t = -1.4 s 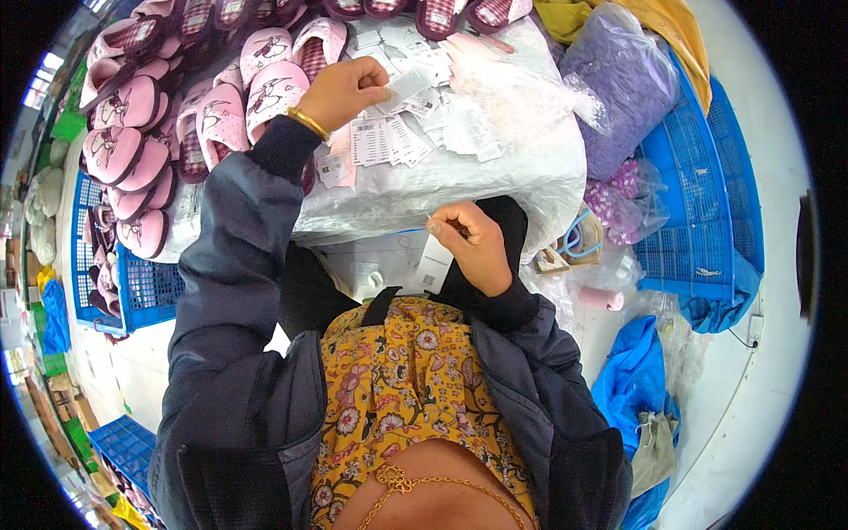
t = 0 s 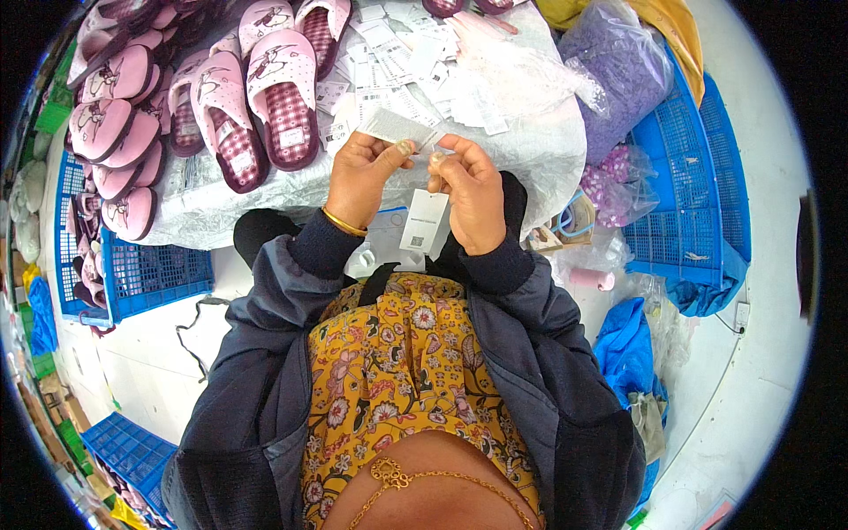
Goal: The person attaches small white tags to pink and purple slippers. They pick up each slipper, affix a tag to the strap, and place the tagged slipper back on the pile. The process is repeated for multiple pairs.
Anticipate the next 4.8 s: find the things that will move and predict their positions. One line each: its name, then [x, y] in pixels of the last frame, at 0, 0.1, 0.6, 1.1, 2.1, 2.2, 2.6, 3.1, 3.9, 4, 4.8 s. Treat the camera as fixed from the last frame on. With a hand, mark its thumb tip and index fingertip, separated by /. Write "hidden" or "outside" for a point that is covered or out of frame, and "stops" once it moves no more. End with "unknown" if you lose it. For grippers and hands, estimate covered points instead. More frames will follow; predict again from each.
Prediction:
white QR-code tag on string: [424, 221] [424, 224] [426, 226] [428, 223] [425, 227] [427, 226] [423, 214] [393, 210] [397, 200] [403, 194] [414, 203]
white printed label tag: [399, 131] [400, 134] [399, 137] [401, 141] [400, 207] [406, 210] [409, 205] [403, 198] [403, 186] [404, 186] [398, 198]
small pink and white tag: [345, 109] [345, 109] [345, 109] [345, 109] [345, 109] [345, 109] [345, 109] [360, 121] [403, 149] [407, 154] [402, 192]
left hand: [407, 146]/[400, 137] [405, 147]/[400, 135] [400, 149]/[399, 137] [404, 155]/[405, 143] [394, 182]/[389, 162] [366, 163]/[357, 134] [333, 148]/[336, 132] [352, 113]/[354, 105] [388, 143]/[395, 133] [390, 146]/[398, 135] [386, 178]/[390, 166]
right hand: [437, 159]/[438, 141] [440, 160]/[437, 143] [442, 161]/[438, 146] [442, 162]/[438, 148] [417, 196]/[417, 184] [420, 195]/[418, 184] [419, 194]/[418, 183] [414, 192]/[414, 183] [412, 154]/[410, 138] [413, 156]/[410, 140] [413, 178]/[413, 162]

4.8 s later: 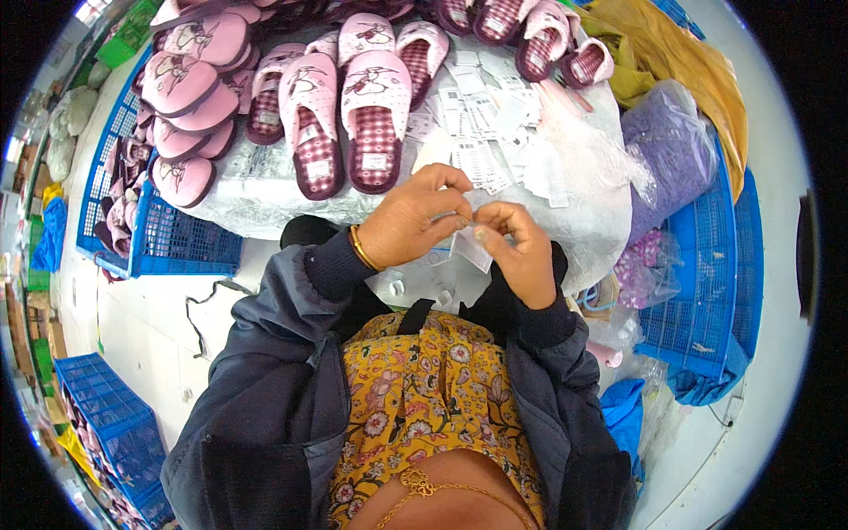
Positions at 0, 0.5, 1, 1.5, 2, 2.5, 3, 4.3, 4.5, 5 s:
white QR-code tag on string: [474, 254] [418, 246] [463, 234] [460, 269] [459, 263] [448, 257] [451, 260] hidden hidden hidden
white printed label tag: [461, 246] [428, 245] [413, 272] [442, 251] [456, 247] [454, 243] [457, 244] hidden hidden hidden
small pink and white tag: [468, 242] [429, 245] [433, 255] hidden hidden hidden hidden [474, 240] stops
pink slipper with purple plaid insole: [375, 121] [375, 121] [457, 131] [451, 114] [447, 119] [447, 117] stops
pink slipper with purple plaid insole: [311, 125] [311, 125] [398, 168] [418, 169] [419, 173] [418, 174] [418, 174] [415, 168] stops
left hand: [458, 226]/[464, 216] [329, 120]/[353, 110] [411, 129]/[417, 120] [444, 145]/[437, 132] [426, 135]/[434, 131] [427, 136]/[436, 134] [435, 133]/[438, 128] [409, 158]/[418, 142] stops
right hand: [480, 232]/[482, 217] [444, 247]/[444, 241] [487, 222]/[491, 218] [462, 152]/[465, 146] [456, 164]/[463, 143] [452, 158]/[457, 140] [445, 150]/[452, 134] [441, 169]/[439, 150] stops

